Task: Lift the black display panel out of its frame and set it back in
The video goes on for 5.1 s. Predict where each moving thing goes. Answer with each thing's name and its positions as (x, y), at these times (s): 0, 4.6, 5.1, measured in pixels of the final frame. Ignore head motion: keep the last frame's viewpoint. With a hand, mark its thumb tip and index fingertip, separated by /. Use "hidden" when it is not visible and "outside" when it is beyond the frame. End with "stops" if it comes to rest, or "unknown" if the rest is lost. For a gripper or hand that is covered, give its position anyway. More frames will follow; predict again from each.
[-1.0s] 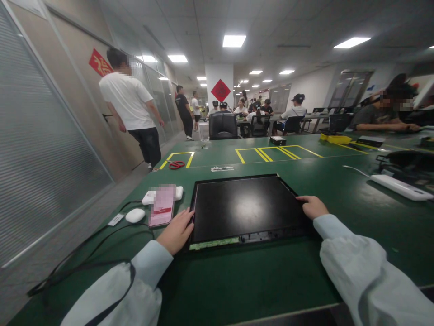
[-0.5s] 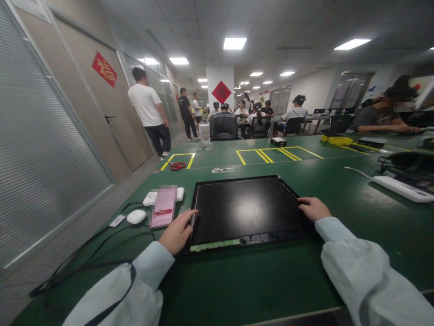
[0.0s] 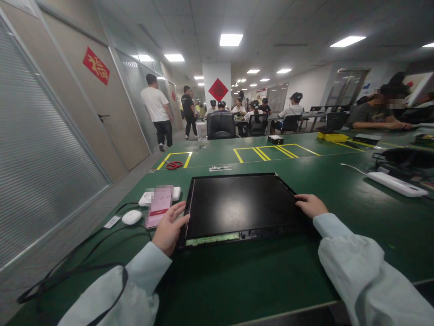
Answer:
left hand: (191, 215)/(185, 204) (197, 232)/(202, 220) (196, 232)/(203, 220)

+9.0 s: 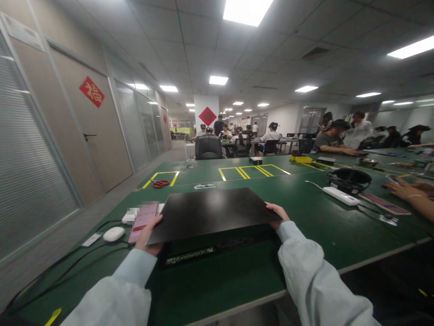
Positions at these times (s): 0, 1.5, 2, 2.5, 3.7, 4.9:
left hand: (165, 218)/(168, 211) (166, 218)/(166, 211) (164, 218)/(164, 212) (171, 220)/(171, 213) (172, 213)/(178, 209) (178, 222)/(178, 216)
right hand: (266, 208)/(262, 202) (269, 209)/(270, 198) (273, 206)/(269, 195) (269, 209)/(266, 204) (265, 211)/(265, 211) (266, 213)/(265, 212)

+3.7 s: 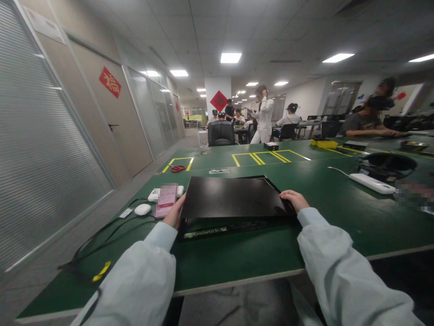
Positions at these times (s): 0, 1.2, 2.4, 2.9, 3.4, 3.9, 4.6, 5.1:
left hand: (190, 194)/(195, 191) (196, 202)/(195, 197) (196, 206)/(195, 199) (196, 205)/(195, 197) (194, 203)/(194, 199) (190, 200)/(190, 194) (196, 202)/(196, 193) (196, 204)/(197, 196)

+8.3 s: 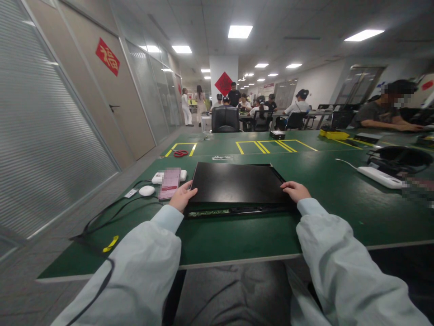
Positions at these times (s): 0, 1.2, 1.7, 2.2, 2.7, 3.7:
left hand: (200, 189)/(198, 180) (199, 197)/(196, 189) (197, 199)/(198, 192) (196, 198)/(198, 191) (198, 196)/(197, 191) (200, 194)/(197, 187)

